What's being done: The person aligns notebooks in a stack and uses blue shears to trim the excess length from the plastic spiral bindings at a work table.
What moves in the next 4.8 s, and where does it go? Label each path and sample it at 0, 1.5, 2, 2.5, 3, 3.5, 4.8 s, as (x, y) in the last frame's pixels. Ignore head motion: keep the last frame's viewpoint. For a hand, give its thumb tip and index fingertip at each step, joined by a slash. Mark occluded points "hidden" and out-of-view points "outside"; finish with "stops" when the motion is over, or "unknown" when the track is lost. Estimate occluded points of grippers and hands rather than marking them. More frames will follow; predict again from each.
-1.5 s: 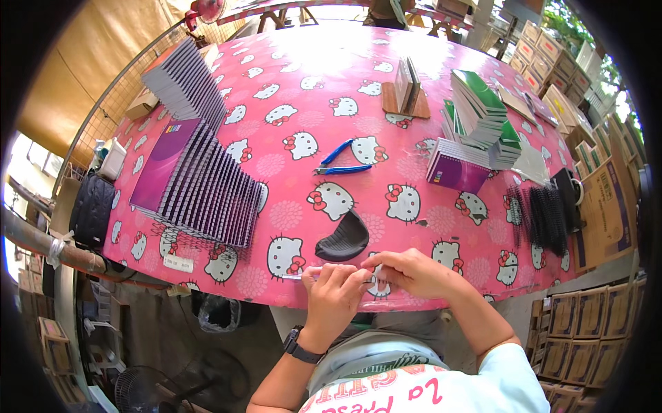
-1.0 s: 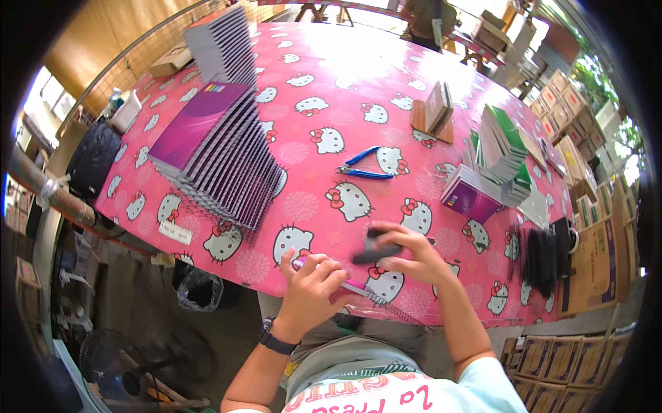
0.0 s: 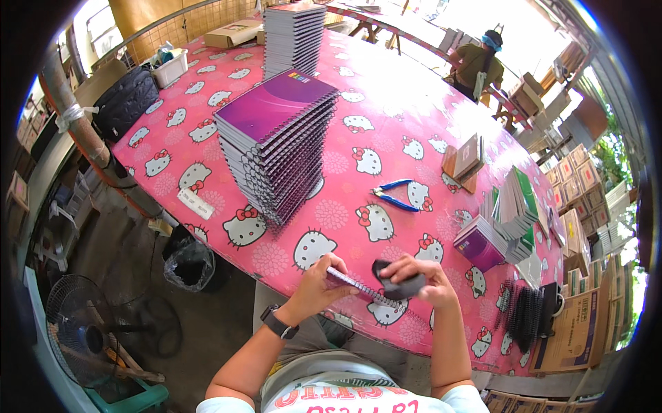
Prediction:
black curved rubber pad: (399, 281) (369, 229) stops
purple notebook: (357, 288) (359, 297) (349, 264) (274, 109) (274, 106) (259, 99) (259, 99)
purple notebook: (478, 249) (478, 249) (478, 249) (478, 249) (478, 249) (478, 249) (355, 281)
left hand: (355, 289)/(342, 268) (363, 299)/(359, 287) (340, 264)/(328, 216) (229, 91)/(225, 88) (215, 89)/(237, 91) (134, 148)/(145, 128) (350, 286)/(375, 274)
right hand: (406, 295)/(389, 276) (357, 300)/(371, 288) (358, 254)/(366, 237) (326, 82)/(325, 78) (331, 70)/(316, 80) (411, 192)/(416, 178) (494, 292)/(500, 295)

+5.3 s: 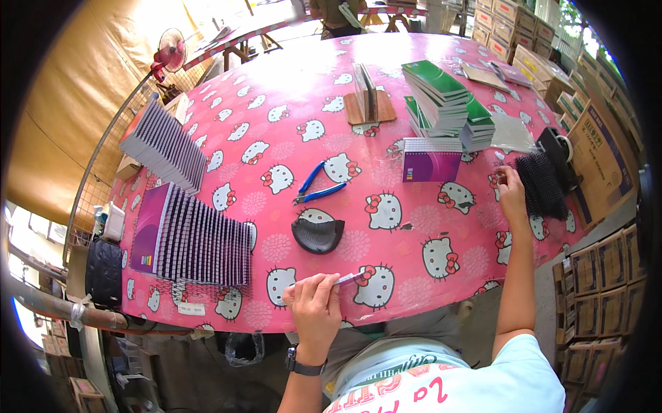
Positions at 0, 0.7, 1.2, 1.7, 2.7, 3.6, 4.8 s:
black curved rubber pad: (318, 235) (318, 235) (318, 235) (320, 243) (354, 274) (333, 260) (335, 253)
purple notebook: (329, 283) (326, 285) (322, 289) (321, 296) (311, 294) (336, 284) (309, 298)
black spiral coil: (499, 181) (366, 275) (364, 280) (373, 281) (381, 286) (340, 283) (298, 295)
left hand: (337, 287)/(337, 272) (342, 287)/(341, 272) (343, 288)/(343, 277) (356, 289)/(348, 283) (337, 299)/(328, 284) (333, 290)/(314, 285) (307, 300)/(288, 294)
right hand: (500, 186)/(495, 170) (366, 273)/(352, 261) (361, 283)/(351, 274) (328, 241)/(332, 229) (363, 266)/(356, 264) (337, 261)/(338, 255) (293, 311)/(291, 294)

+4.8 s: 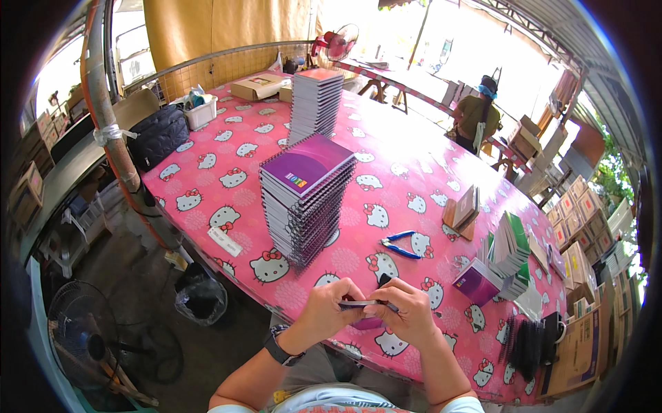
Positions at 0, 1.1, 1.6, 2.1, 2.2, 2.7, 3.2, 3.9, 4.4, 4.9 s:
black curved rubber pad: (385, 280) (385, 280) (385, 280) (385, 280) (385, 280) (385, 280) (385, 280) (385, 280) (378, 298) (402, 324)
purple notebook: (366, 312) (309, 159) stops
purple notebook: (477, 286) (477, 286) (475, 281) (381, 333) (370, 326) (362, 324) (353, 321) (357, 322) (346, 321) (360, 320)
black spiral coil: hidden hidden hidden hidden hidden (510, 328) (410, 326) (400, 335) (402, 353) (403, 337)
left hand: (367, 312)/(358, 298) (239, 157)/(238, 139) (304, 295)/(294, 271) (372, 334)/(390, 319) (364, 332)/(382, 322) (362, 329)/(371, 318) (367, 330)/(372, 323) (373, 332)/(380, 318) (376, 341)/(378, 334) (367, 333)/(369, 324)
right hand: (363, 312)/(371, 299) (364, 163)/(364, 156) (480, 279)/(485, 274) (395, 339)/(401, 325) (451, 324)/(454, 316) (512, 324)/(513, 326) (401, 331)/(401, 319) (391, 337)/(387, 317) (377, 322)/(371, 290) (422, 330)/(398, 324)

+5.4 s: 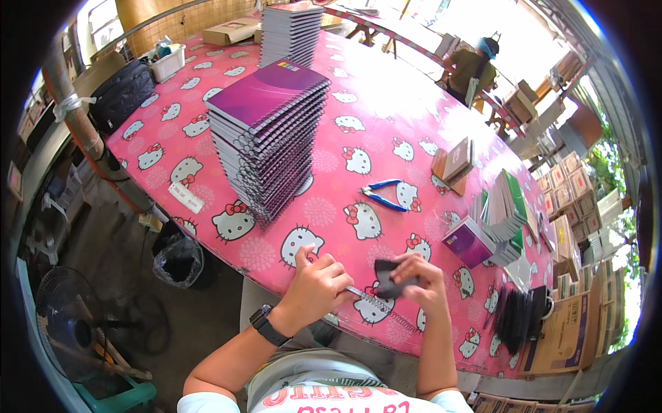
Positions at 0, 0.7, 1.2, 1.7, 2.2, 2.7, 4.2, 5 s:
black curved rubber pad: (393, 279) (374, 263) (369, 240) (374, 251) stops
purple notebook: (337, 281) (341, 282) (341, 279) (348, 286) (350, 290) (327, 264) (261, 85) (261, 85)
purple notebook: (467, 245) (467, 245) (467, 245) (467, 245) (467, 245) (467, 245) (467, 245) (352, 284)
black spiral coil: (388, 311) (359, 288) (350, 280) (356, 286) (359, 289) hidden hidden hidden
left hand: (349, 293)/(348, 287) (335, 284)/(322, 259) (336, 282)/(322, 264) (340, 288)/(339, 273) (340, 292)/(338, 278) (333, 268)/(330, 239) (130, 149)/(139, 122) (360, 292)/(386, 280)
right hand: (390, 298)/(394, 282) (372, 278)/(378, 266) (361, 262)/(373, 243) (335, 289)/(344, 272) (335, 297)/(346, 280) (343, 269)/(343, 252) (423, 192)/(427, 182) (391, 298)/(395, 288)

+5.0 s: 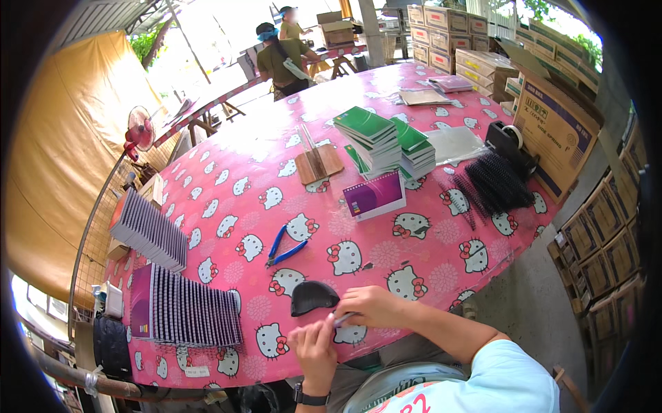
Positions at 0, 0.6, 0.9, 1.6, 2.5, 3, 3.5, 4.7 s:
purple notebook: (329, 325) (305, 331) (309, 329) (292, 330) (295, 334) (301, 339) (310, 341) (319, 331)
black spiral coil: hidden hidden (409, 252) (414, 248) (342, 320) (348, 317) (361, 326) (347, 316)
small bunch of black spiral coils: hidden (458, 190) (407, 238) (416, 228) (414, 240) stops
left hand: (324, 335)/(326, 313) (307, 340)/(304, 325) (323, 328)/(311, 315) (325, 314)/(310, 304) (327, 321)/(308, 304) (324, 332)/(320, 326) (318, 346)/(311, 342) (320, 338)/(306, 334)
right hand: (347, 318)/(341, 309) (441, 182)/(442, 182) (428, 182)/(426, 185) (406, 250)/(407, 244) (332, 327)/(319, 320) (319, 305)/(304, 302) (339, 323)/(318, 304) (335, 334)/(323, 319)

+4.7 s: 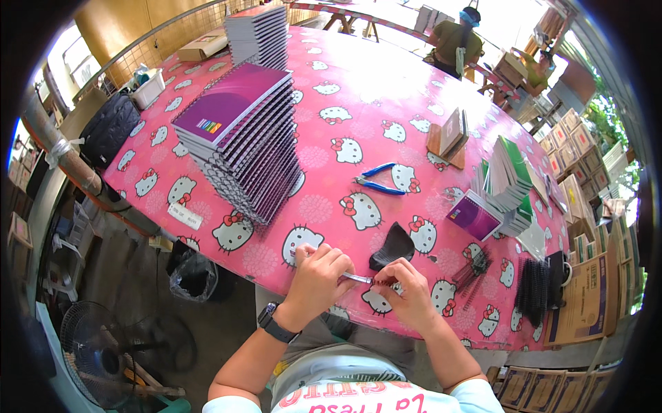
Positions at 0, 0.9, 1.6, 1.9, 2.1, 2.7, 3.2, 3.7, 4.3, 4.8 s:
black curved rubber pad: (394, 247) (394, 247) (389, 282) (376, 259) (366, 270) (357, 261) (367, 260) stops
purple notebook: (341, 274) (340, 265) (344, 268) (345, 267) (337, 263) (349, 270) (355, 269) (345, 269) (327, 244) (239, 106)
black spiral coil: (385, 283) (386, 279) (381, 289) (373, 281) (355, 272) (359, 270) (360, 257) (354, 261) hidden hidden
left hand: (352, 284)/(349, 273) (367, 279)/(364, 265) (356, 284)/(350, 272) (357, 279)/(353, 251) (350, 274)/(328, 239) (347, 274)/(329, 251) (358, 269)/(345, 255) (347, 270)/(335, 260) (327, 248)/(299, 209) (189, 93)/(195, 91)
right hand: (371, 292)/(377, 271) (375, 278)/(364, 250) (411, 287)/(388, 280) (386, 267)/(382, 258) (387, 271)/(373, 264) (386, 272)/(369, 254) (356, 271)/(354, 247) (342, 270)/(352, 254) (348, 223)/(343, 205) (286, 69)/(277, 71)

